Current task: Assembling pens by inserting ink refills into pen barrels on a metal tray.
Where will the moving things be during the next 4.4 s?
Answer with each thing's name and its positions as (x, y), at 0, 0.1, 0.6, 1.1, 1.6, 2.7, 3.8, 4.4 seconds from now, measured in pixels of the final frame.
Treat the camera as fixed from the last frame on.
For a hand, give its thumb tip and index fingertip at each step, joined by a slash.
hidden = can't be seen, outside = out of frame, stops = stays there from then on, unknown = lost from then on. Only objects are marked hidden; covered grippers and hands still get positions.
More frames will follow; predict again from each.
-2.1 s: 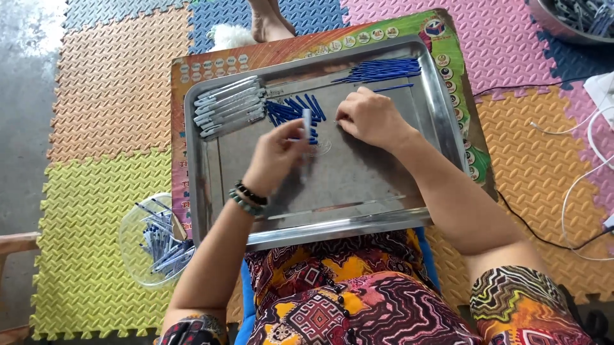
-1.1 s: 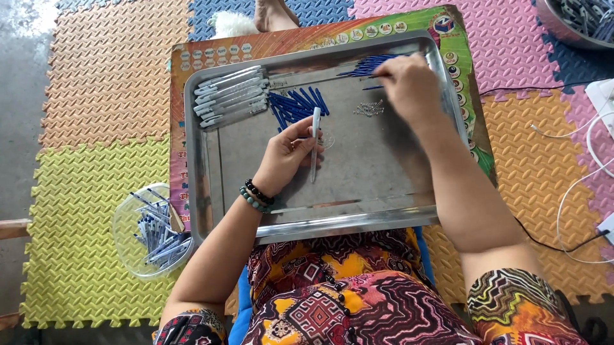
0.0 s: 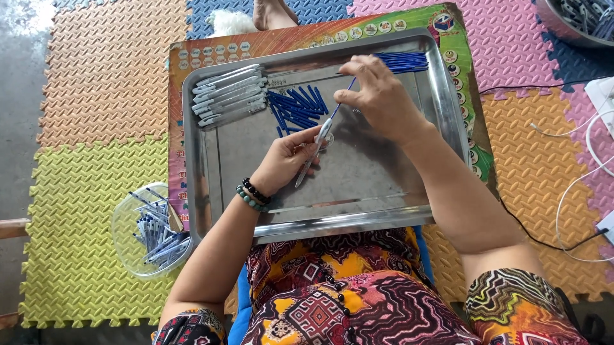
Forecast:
clear pen barrel with white clip: (315, 151) (315, 151) (306, 140) (307, 143) (310, 147) (317, 151) (315, 154) (268, 135)
short blue pen plunger: hidden hidden (317, 108) (341, 97) (330, 104) (329, 110) (327, 117) hidden
left hand: (315, 147)/(325, 129) (316, 147)/(325, 128) (306, 134)/(308, 111) (306, 138)/(310, 117) (312, 142)/(315, 121) (320, 148)/(323, 126) (317, 150)/(321, 129) (262, 133)/(261, 109)
right hand: (343, 95)/(339, 96) (342, 99)/(334, 102) (319, 109)/(319, 104) (352, 94)/(352, 93) (339, 98)/(334, 96) (328, 102)/(329, 94) (322, 113)/(327, 117) (327, 107)/(327, 101)

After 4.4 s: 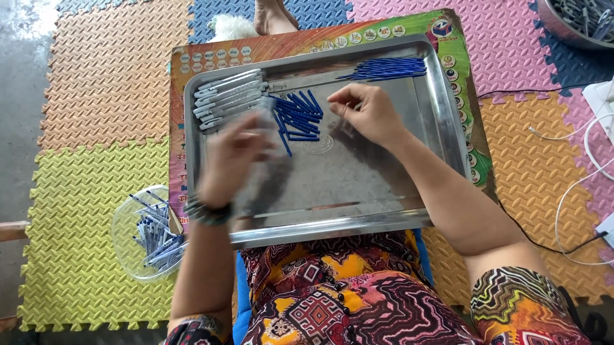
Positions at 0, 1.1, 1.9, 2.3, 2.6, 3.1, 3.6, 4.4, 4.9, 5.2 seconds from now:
clear pen barrel with white clip: hidden (238, 118) (261, 105) (313, 147) (317, 153) (309, 149) (308, 150) (309, 161) (307, 162) (304, 156)
thin blue ink refill: hidden hidden hidden hidden hidden hidden (362, 78) (339, 103) (337, 109) (321, 118)
left hand: (263, 135)/(261, 112) (231, 129)/(229, 116) (275, 112)/(268, 85) (313, 132)/(313, 116) (321, 139)/(320, 124) (308, 134)/(314, 119) (309, 136)/(315, 120) (315, 147)/(324, 130) (313, 149)/(323, 131) (311, 143)/(315, 120)
right hand: (327, 110)/(327, 103) (352, 110)/(357, 108) (343, 99)/(344, 94) (332, 100)/(337, 87) (318, 114)/(324, 104) (378, 75)/(372, 67) (376, 68)/(372, 69) (353, 88)/(349, 83) (349, 90)/(346, 86) (323, 113)/(320, 112)

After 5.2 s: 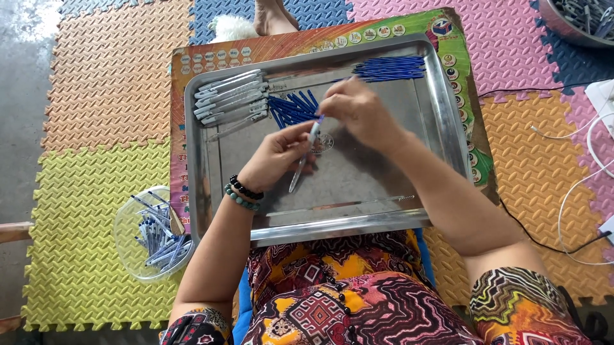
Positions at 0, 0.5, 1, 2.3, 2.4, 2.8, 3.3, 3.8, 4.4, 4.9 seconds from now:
clear pen barrel with white clip: (304, 156) (282, 128) (304, 152) (316, 158) (316, 158) (314, 159) (309, 155) (138, 177) hidden hidden
short blue pen plunger: hidden (303, 140) (322, 108) (324, 120) (324, 118) (323, 122) (318, 116) hidden hidden hidden
clear pen barrel with white clip: (239, 126) (239, 126) (239, 126) (239, 126) (239, 126) (239, 126) (239, 126) (239, 126) (239, 126) (253, 128)
left hand: (311, 144)/(315, 120) (273, 115)/(263, 85) (307, 138)/(308, 114) (319, 148)/(325, 128) (318, 148)/(324, 128) (316, 148)/(324, 129) (312, 142)/(317, 123) (142, 180)/(135, 174) (189, 136)/(187, 124) (251, 140)/(251, 130)
right hand: (322, 114)/(320, 112) (311, 139)/(313, 133) (332, 101)/(329, 102) (321, 111)/(327, 106) (322, 111)/(325, 111) (318, 122)/(323, 121) (319, 118)/(320, 115) (376, 156)/(375, 151) (402, 199)/(404, 196) (324, 126)/(321, 119)

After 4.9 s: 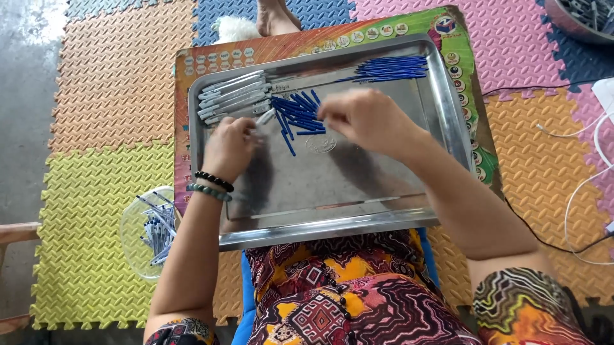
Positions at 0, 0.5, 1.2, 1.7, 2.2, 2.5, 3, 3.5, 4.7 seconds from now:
clear pen barrel with white clip: (255, 126) (322, 139) (315, 139) (313, 146) (318, 153) (320, 154) (320, 156) (317, 152) (295, 137)
thin blue ink refill: hidden hidden hidden (377, 80) (347, 88) (340, 93) (335, 92) (329, 87) hidden
left hand: (254, 139)/(255, 129) (327, 145)/(325, 120) (313, 140)/(317, 118) (315, 146)/(303, 103) (322, 151)/(320, 118) (322, 154)/(322, 119) (322, 154)/(324, 121) (320, 157)/(321, 119) (298, 133)/(294, 105)
right hand: (327, 125)/(324, 119) (324, 99)/(332, 93) (365, 80)/(367, 77) (381, 82)/(385, 81) (345, 84)/(345, 78) (329, 102)/(331, 100) (322, 110)/(325, 115) (340, 84)/(337, 49) (320, 133)/(322, 130)

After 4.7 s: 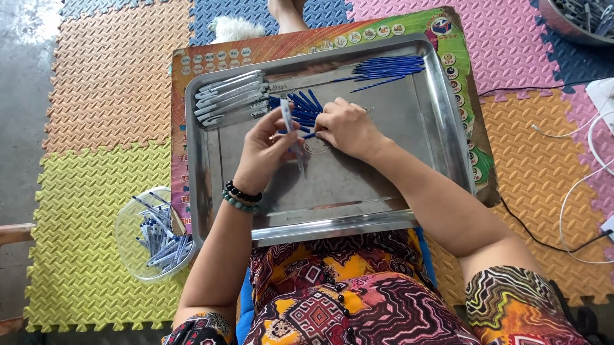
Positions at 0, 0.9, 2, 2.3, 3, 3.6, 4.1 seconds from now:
clear pen barrel with white clip: (293, 136) (315, 158) (317, 155) (317, 155) (307, 148) (138, 200) hidden
short blue pen plunger: (311, 136) (332, 114) (324, 115) (322, 116) (309, 111) hidden hidden
left hand: (296, 132)/(291, 105) (316, 162)/(319, 124) (320, 160)/(321, 124) (320, 156)/(321, 124) (309, 147)/(307, 116) (143, 214)/(145, 210) (220, 121)/(222, 103)
right hand: (318, 132)/(320, 129) (335, 92)/(333, 100) (321, 105)/(320, 105) (320, 112)/(318, 114) (320, 113)/(314, 110) (288, 209)/(293, 208) (326, 153)/(331, 146)

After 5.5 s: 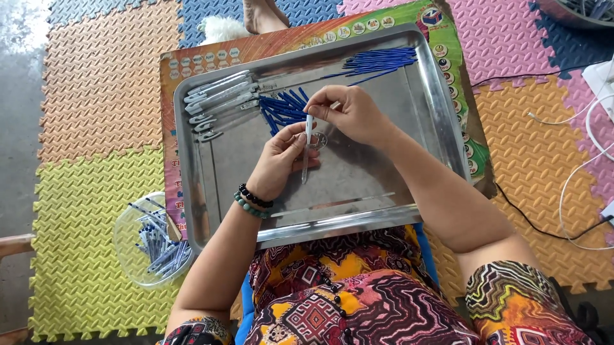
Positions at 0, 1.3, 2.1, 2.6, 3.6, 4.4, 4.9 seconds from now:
short blue pen plunger: hidden hidden hidden (308, 99) (313, 113) (318, 106) (316, 115)
left hand: (304, 135)/(312, 124) (301, 134)/(308, 118) (302, 135)/(300, 106) (295, 133)/(289, 103) (307, 142)/(307, 117) (314, 146)/(317, 124) (312, 145)/(316, 124)
right hand: (306, 107)/(308, 109) (335, 86)/(328, 88) (348, 95)/(351, 89) (318, 106)/(315, 103) (314, 109)/(313, 106) (315, 102)/(313, 82) (311, 104)/(316, 104)

